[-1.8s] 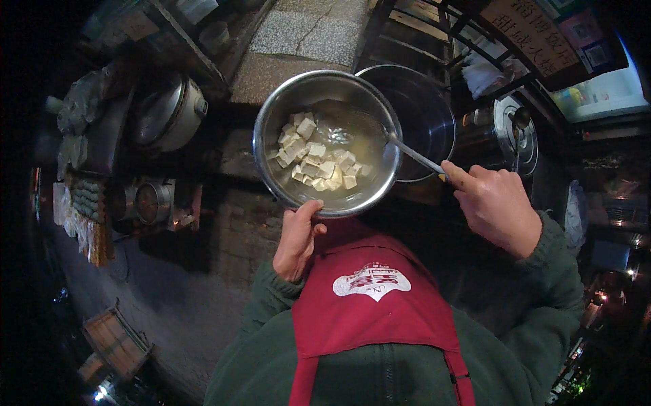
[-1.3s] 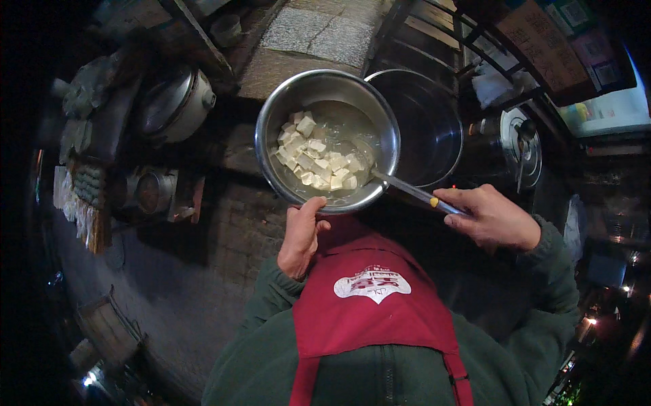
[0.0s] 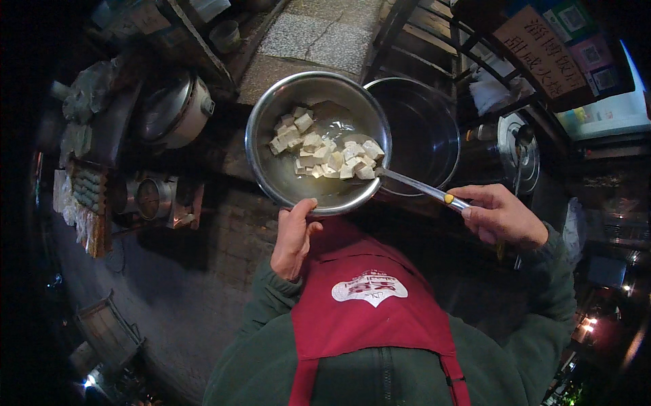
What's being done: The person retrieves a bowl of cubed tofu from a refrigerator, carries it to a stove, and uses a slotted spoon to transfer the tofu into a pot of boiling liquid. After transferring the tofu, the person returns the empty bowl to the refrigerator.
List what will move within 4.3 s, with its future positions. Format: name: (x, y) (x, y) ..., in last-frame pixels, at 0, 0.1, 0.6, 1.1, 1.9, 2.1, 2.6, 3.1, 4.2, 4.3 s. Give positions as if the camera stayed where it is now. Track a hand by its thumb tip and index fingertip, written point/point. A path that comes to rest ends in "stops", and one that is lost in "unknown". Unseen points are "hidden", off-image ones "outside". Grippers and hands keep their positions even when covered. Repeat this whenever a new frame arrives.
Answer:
stainless steel bowl: (318, 143) (320, 143) (316, 148) (297, 160) (285, 160) (291, 159) (302, 153) (325, 147) (329, 153) (328, 153)
slotted spoon with yellow handle: (405, 181) (406, 179) (429, 162) (451, 147) (430, 138) (445, 140) (418, 129) (374, 137) (362, 161) (362, 161)
white tofu cubes: (328, 152) (329, 153) (314, 146) (301, 162) (290, 161) (296, 161) (307, 157) (324, 150) (311, 154) (312, 154)
left hand: (312, 199)/(314, 193) (312, 199)/(313, 194) (309, 204)/(313, 199) (288, 215)/(290, 212) (275, 217)/(275, 213) (277, 217)/(279, 213) (285, 217)/(287, 213) (308, 211)/(313, 205) (288, 197)/(296, 201) (288, 199)/(295, 202)
right hand: (465, 213)/(449, 198) (468, 210)/(452, 194) (500, 197)/(482, 179) (513, 197)/(498, 177) (443, 168)/(440, 152) (466, 180)/(464, 160) (472, 231)/(473, 194) (420, 214)/(416, 180) (442, 187)/(419, 172) (443, 189)/(420, 174)

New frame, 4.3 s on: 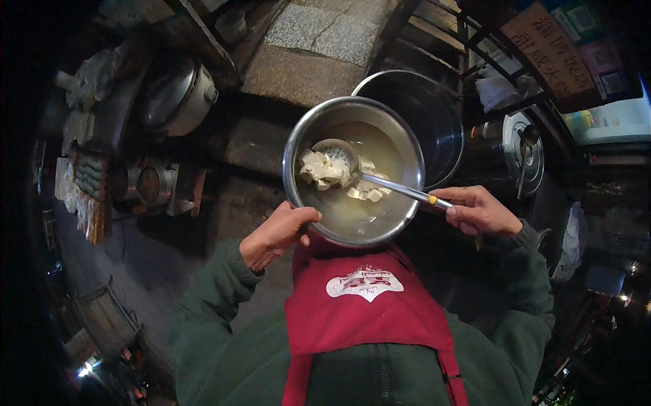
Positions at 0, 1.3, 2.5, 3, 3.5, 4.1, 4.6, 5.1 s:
stainless steel bowl: (353, 172) (332, 170) (297, 171) (322, 167) (314, 165) (306, 166) (304, 165) (308, 159)
slotted spoon with yellow handle: (384, 183) (406, 176) (454, 144) (391, 158) (385, 180) (354, 190) (357, 207) (365, 150)
white tofu cubes: (340, 175) (351, 155) (314, 171) (342, 173) (330, 168) (296, 187) (293, 200) (299, 191)
left hand: (319, 213)/(324, 214) (308, 219)/(314, 217) (288, 227)/(291, 223) (309, 220)/(313, 217) (313, 218)/(314, 211) (310, 217)/(311, 210) stops
right hand: (450, 214)/(432, 196) (467, 231)/(453, 209) (481, 207)/(482, 181) (452, 202)/(437, 175) (431, 220)/(423, 194) (404, 230)/(394, 204) (413, 244)/(402, 216) (444, 210)/(427, 185)

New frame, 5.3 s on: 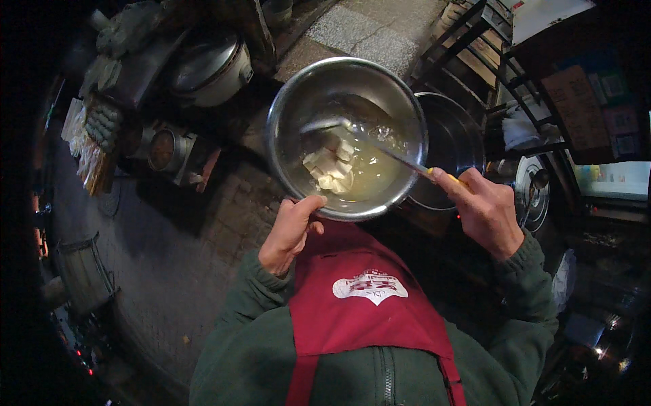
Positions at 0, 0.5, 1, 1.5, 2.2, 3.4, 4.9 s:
stainless steel bowl: (347, 139) (337, 147) (331, 144) (327, 145) (328, 145) (301, 150) (319, 128)
slotted spoon with yellow handle: (378, 146) (406, 136) (413, 165) (367, 192) (376, 168) (457, 166) (373, 185)
white tofu cubes: (330, 166) (340, 175) (348, 166) (305, 176) (319, 132) (425, 131) hidden
left hand: (322, 198)/(328, 195) (312, 204)/(317, 204) (311, 200)/(316, 197) (311, 199)/(317, 196) (312, 201)/(316, 201) (285, 201)/(288, 197) (282, 181)/(289, 187)
right hand: (460, 195)/(440, 171) (490, 193)/(472, 166) (474, 205)/(462, 178) (432, 223)/(415, 206) (439, 212)/(424, 193) (486, 203)/(479, 191) (383, 235)/(368, 210)

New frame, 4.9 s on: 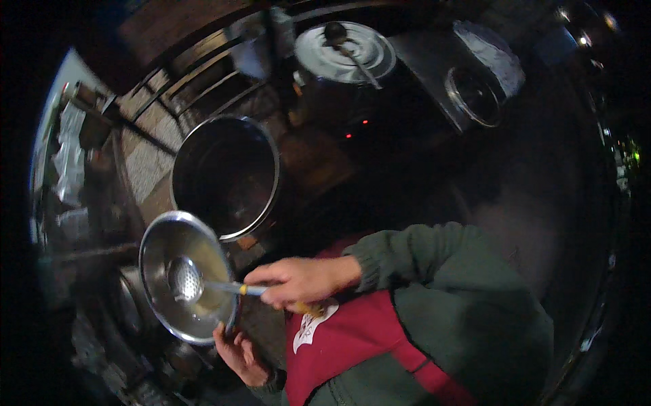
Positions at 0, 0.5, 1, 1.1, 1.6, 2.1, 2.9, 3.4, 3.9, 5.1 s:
stainless steel bowl: (188, 277) (204, 284) (208, 305) (209, 306) (211, 311) (206, 308) (130, 235) (98, 156) (96, 118) (109, 140)
slotted spoon with yellow handle: (224, 287) (256, 294) (248, 292) (247, 293) (241, 300) (234, 299) (140, 238) (102, 142) (108, 106) (299, 76)
round steel pot lid: (473, 97) (473, 97) (461, 93) (464, 89) (353, 38) (225, 150) (234, 144) stops
left hand: (220, 324)/(227, 320) (273, 343)/(260, 334) (261, 342)/(262, 345) (261, 341)/(263, 345) (253, 342)/(253, 344) (244, 339)/(244, 337) (144, 276)/(147, 270) (94, 192)/(99, 189) (86, 148)/(91, 148) (91, 176)/(98, 178)
right hand: (266, 300)/(248, 291) (458, 133)/(453, 132) (481, 109)/(476, 110) (488, 104)/(482, 104) (418, 64)/(416, 50) (262, 169)/(239, 164) (154, 246)/(160, 248) (108, 166)/(102, 147) (112, 121)/(106, 107) (309, 75)/(300, 78)

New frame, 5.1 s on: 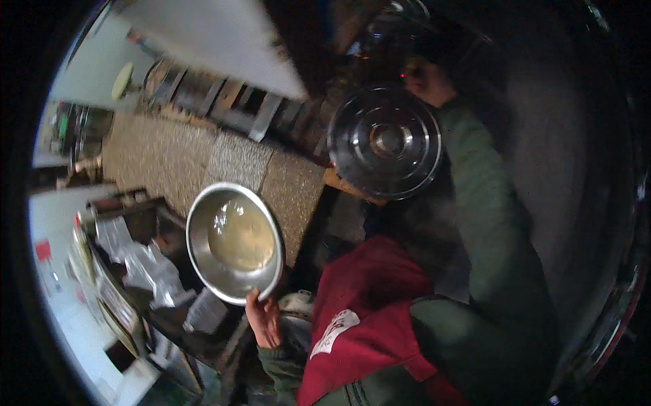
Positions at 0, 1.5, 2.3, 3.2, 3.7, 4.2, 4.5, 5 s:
stainless steel bowl: (235, 244) (251, 243) (246, 221) (104, 156) (96, 104) (112, 45) (135, 9) outside
slotted spoon with yellow handle: (405, 63) (321, 90) hidden hidden hidden hidden hidden hidden
left hand: (254, 290)/(259, 283) (278, 292)/(280, 288) (281, 273)/(283, 269) (104, 221)/(118, 212) (105, 200)/(113, 204) (89, 114)/(91, 117) (105, 95)/(106, 99) (142, 22)/(143, 24)
right hand: (414, 59)/(408, 64) (334, 73)/(335, 82) (373, 171)/(364, 180) (112, 144)/(114, 146) (101, 97)/(104, 98) (113, 49)/(114, 52) (134, 15)/(135, 18) outside

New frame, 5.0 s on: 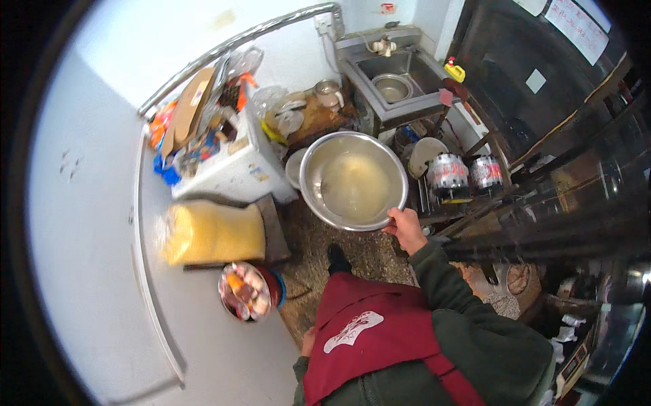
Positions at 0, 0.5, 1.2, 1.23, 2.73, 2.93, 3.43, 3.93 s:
stainless steel bowl: (353, 181) (393, 86) (424, 83) (425, 83) (391, 75) (391, 77) (397, 80) (398, 82)
chrome faucet lever: (384, 42) (384, 42) (384, 42) (384, 42) (394, 43) stops
left hand: (317, 327)/(318, 328) (273, 221)/(276, 225) (341, 112)/(341, 116) (346, 106)/(346, 110) (375, 79)/(378, 85) (375, 82)/(377, 87) stops
right hand: (390, 210)/(385, 211) (413, 109)/(410, 111) (417, 98)/(404, 97) (416, 97)/(402, 96) (396, 45)/(395, 41) (399, 71)/(400, 70) (386, 93)/(383, 90) (398, 93)/(399, 92)

